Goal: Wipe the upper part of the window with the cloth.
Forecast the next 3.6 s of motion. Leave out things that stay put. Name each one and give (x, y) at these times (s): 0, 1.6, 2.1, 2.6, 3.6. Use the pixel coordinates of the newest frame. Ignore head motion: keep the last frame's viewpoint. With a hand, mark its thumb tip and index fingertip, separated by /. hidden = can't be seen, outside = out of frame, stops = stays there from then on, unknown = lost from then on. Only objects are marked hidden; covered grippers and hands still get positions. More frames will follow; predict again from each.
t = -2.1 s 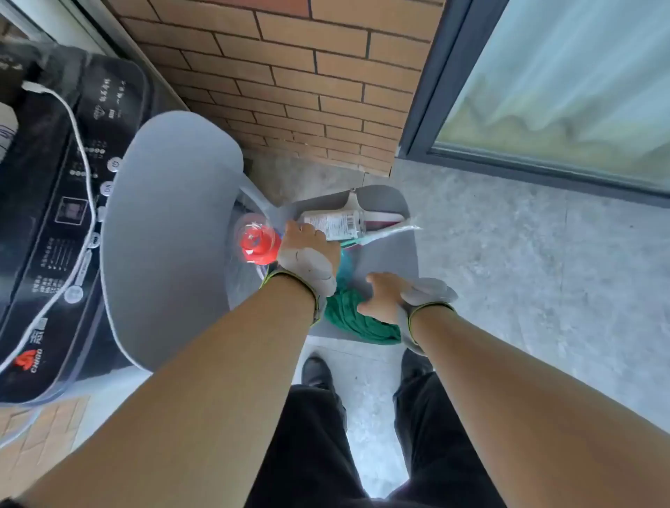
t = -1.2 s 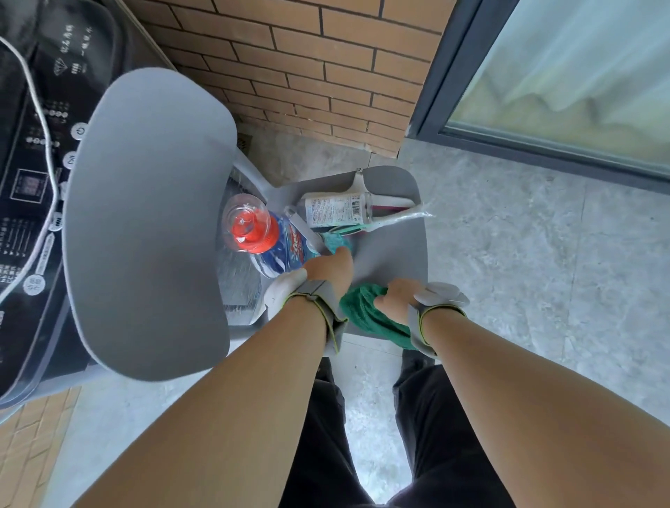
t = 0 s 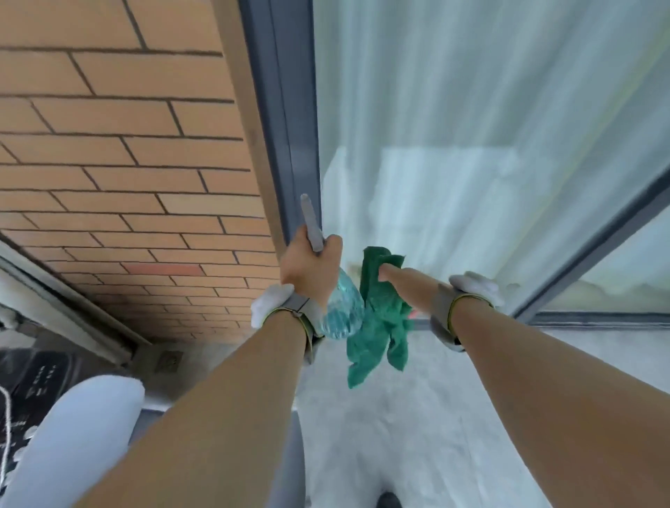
translucent teal spray bottle: (336, 288) outside outside outside hidden
green cloth: (380, 314) outside outside outside hidden
left hand: (328, 242)/(318, 253) outside outside outside unknown
right hand: (375, 273)/(377, 285) outside outside unknown

